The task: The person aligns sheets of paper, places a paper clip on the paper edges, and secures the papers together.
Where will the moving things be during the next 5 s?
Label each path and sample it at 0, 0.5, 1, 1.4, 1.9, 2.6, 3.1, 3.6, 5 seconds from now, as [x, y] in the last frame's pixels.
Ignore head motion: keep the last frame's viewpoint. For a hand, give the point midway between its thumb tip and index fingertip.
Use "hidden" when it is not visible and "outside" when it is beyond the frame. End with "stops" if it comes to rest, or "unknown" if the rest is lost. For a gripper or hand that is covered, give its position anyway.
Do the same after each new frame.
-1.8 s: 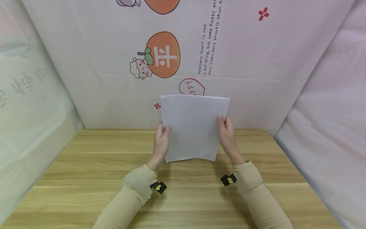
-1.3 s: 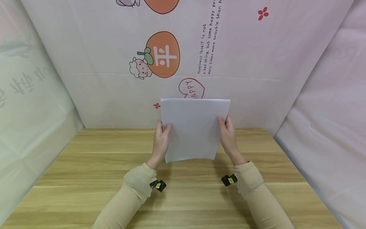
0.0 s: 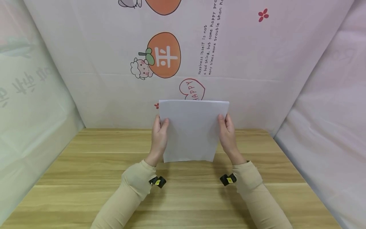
left hand: [171, 117] [170, 111] [170, 109] [170, 110] [170, 108] [167, 108] [167, 107] [168, 104] [169, 104]
right hand: [224, 111] [224, 108] [224, 107] [223, 107] [223, 106] [224, 106] [224, 105] [225, 103] [224, 102]

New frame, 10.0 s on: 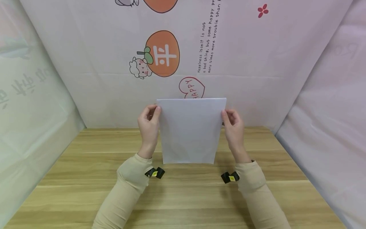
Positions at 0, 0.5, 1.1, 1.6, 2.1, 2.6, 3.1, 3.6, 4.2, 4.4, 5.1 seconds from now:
right hand: [225, 112] [225, 118] [225, 121] [225, 123] [227, 124] [228, 126] [225, 131] [223, 133] [226, 132] [228, 132] [233, 132]

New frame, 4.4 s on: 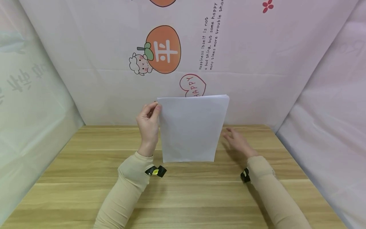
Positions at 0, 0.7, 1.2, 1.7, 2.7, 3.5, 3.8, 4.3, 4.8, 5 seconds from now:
right hand: [229, 131] [234, 130] [236, 131] stops

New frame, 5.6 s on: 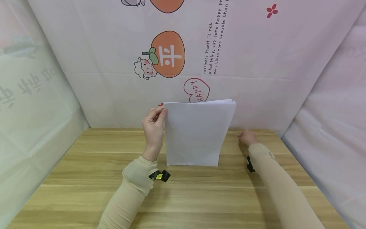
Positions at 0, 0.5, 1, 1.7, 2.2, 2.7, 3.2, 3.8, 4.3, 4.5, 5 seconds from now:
right hand: [243, 138] [243, 138] [245, 137] [244, 137] [244, 136] [244, 136] [246, 134] [247, 131] stops

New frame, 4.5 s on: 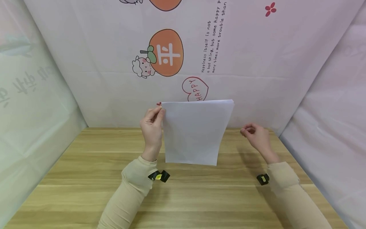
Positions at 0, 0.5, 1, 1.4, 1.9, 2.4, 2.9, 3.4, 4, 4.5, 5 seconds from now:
small paper clip: hidden [241, 131] [240, 130] [238, 129] [237, 128] [234, 128] [231, 127] [227, 124] [221, 120] [217, 117] [212, 115]
right hand: [246, 129] [246, 128] [247, 127] [244, 126] [242, 126] [240, 126] [237, 126] [233, 123] [226, 119] [222, 115] [217, 113]

